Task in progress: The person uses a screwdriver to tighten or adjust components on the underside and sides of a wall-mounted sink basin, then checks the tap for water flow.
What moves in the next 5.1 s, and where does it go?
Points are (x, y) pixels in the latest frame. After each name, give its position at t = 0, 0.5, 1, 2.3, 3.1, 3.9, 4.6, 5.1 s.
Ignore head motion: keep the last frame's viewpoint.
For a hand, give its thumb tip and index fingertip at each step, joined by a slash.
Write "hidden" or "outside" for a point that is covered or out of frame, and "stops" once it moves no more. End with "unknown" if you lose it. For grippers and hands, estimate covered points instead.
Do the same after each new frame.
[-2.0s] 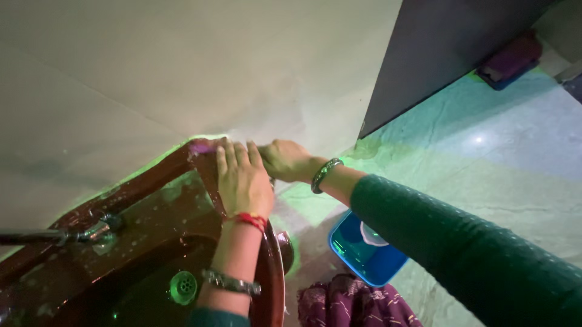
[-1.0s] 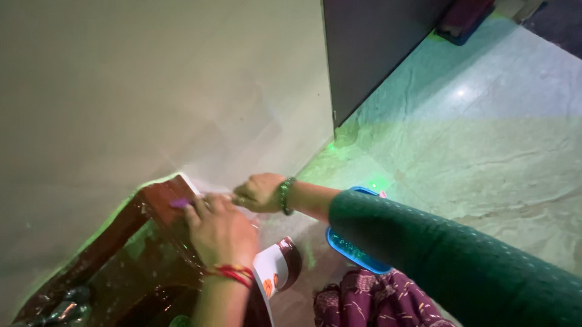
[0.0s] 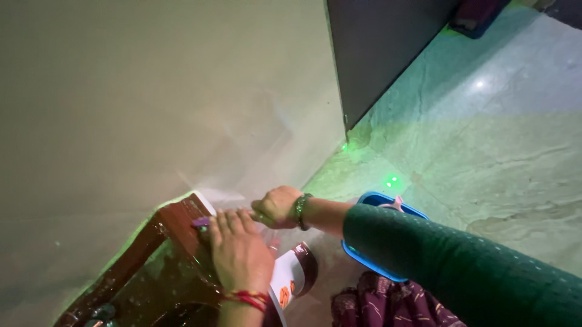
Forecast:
purple and yellow toothbrush: (240, 216) (233, 215) (223, 212) (225, 215) (233, 215) (225, 213) (228, 213) (238, 235)
left hand: (279, 236)/(238, 204) (270, 241)/(229, 210) (252, 245)/(218, 207) (244, 240)/(215, 207) (258, 237)/(224, 211) (261, 236)/(216, 204) (266, 236)/(225, 203) (282, 253)/(235, 232)
right hand: (251, 217)/(262, 213) (244, 217)/(258, 211) (228, 215)/(247, 213) (233, 215)/(251, 211) (246, 212)/(252, 207) (235, 216)/(251, 212) (244, 215)/(230, 212) (251, 232)/(260, 227)

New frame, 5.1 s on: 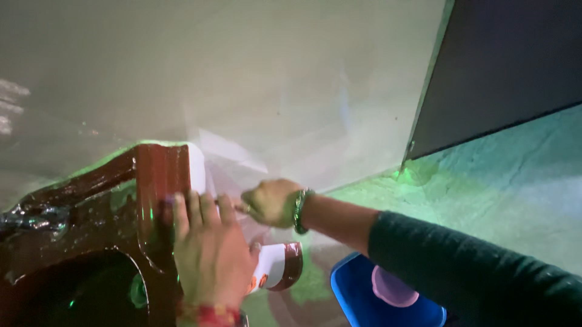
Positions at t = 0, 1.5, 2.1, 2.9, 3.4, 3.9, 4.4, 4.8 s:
purple and yellow toothbrush: (222, 203) (215, 174) (210, 156) (210, 159) (208, 166) (213, 184) (220, 204) (208, 221)
left hand: (255, 245)/(218, 200) (254, 216)/(207, 156) (233, 212)/(209, 143) (224, 207)/(208, 143) (223, 211)/(199, 159) (230, 227)/(205, 176) (235, 261)/(207, 205) (248, 274)/(192, 218)
right hand: (236, 207)/(250, 206) (226, 182)/(242, 178) (221, 165)/(237, 171) (216, 166)/(236, 172) (216, 175)/(239, 178) (220, 191)/(246, 195) (230, 212)/(250, 210) (220, 226)/(247, 220)

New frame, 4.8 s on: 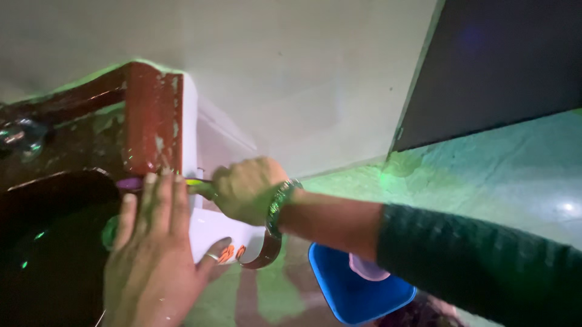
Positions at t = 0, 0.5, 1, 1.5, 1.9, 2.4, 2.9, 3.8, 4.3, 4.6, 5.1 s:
purple and yellow toothbrush: (189, 183) (180, 199) (178, 213) (184, 238) (193, 265) (154, 198) (128, 175) (130, 189) (121, 191) (142, 205) (143, 200)
left hand: (227, 244)/(171, 176) (216, 249)/(172, 198) (211, 257)/(174, 211) (198, 286)/(169, 239) (200, 304)/(176, 254) (188, 251)/(161, 208) (147, 207)/(110, 162) (161, 233)/(133, 182) (155, 235)/(135, 187) (173, 247)/(132, 193) (199, 231)/(157, 189)
right hand: (202, 190)/(231, 189) (195, 214)/(208, 209) (214, 245)/(216, 232) (229, 272)/(221, 254) (212, 305)/(214, 279) (172, 219)/(182, 200) (144, 194)/(133, 164) (139, 225)/(134, 194) (132, 212)/(139, 196) (152, 237)/(159, 209) (151, 231)/(158, 212)

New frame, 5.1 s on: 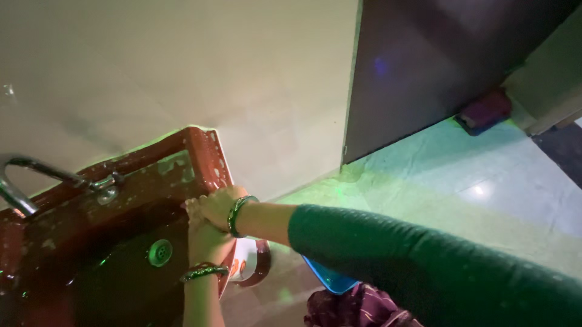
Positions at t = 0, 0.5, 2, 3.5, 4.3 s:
purple and yellow toothbrush: (206, 203) (210, 193) (230, 207) (241, 289) (230, 307)
left hand: (244, 220)/(214, 195) (251, 207)/(200, 180) (263, 231)/(229, 198) (249, 298)/(237, 275) (251, 318)/(225, 302)
right hand: (215, 222)/(214, 212) (221, 200)/(209, 191) (245, 219)/(241, 210) (253, 311)/(247, 289) (249, 325)/(238, 297)

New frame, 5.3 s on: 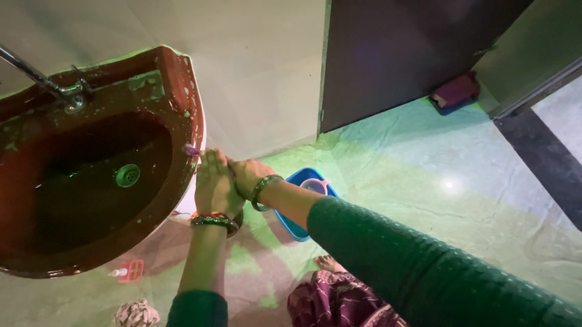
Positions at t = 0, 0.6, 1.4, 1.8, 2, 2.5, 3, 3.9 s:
purple and yellow toothbrush: (224, 160) (206, 179) (160, 233) (163, 219) (162, 201) (141, 200) (110, 215) (98, 221)
left hand: (236, 184)/(214, 150) (227, 211)/(198, 173) (196, 248)/(145, 230) (206, 229)/(155, 211) (209, 213)/(148, 203) (200, 211)/(135, 204) (170, 223)/(95, 217) (162, 217)/(92, 224)
right hand: (233, 172)/(229, 163) (220, 196)/(215, 183) (172, 247)/(168, 234) (186, 228)/(176, 213) (180, 199)/(162, 192) (146, 194)/(143, 193) (119, 210)/(122, 204) (104, 219)/(108, 213)

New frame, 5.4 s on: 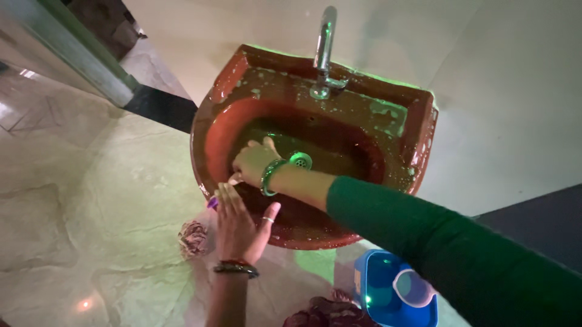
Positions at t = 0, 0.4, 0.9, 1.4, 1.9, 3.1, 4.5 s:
purple and yellow toothbrush: (232, 183) (239, 183) (233, 173) (227, 161) (225, 149) (229, 138) (245, 116)
left hand: (276, 205)/(225, 183) (284, 205)/(230, 183) (272, 191)/(225, 171) (262, 184)/(214, 156) (255, 181)/(211, 143) (256, 171)/(216, 132) (247, 148)/(246, 109)
right hand: (232, 184)/(240, 175) (239, 184)/(248, 180) (234, 171)/(241, 173) (228, 164)/(238, 161) (231, 150)/(239, 149) (234, 143)/(247, 147) (249, 125)/(257, 132)

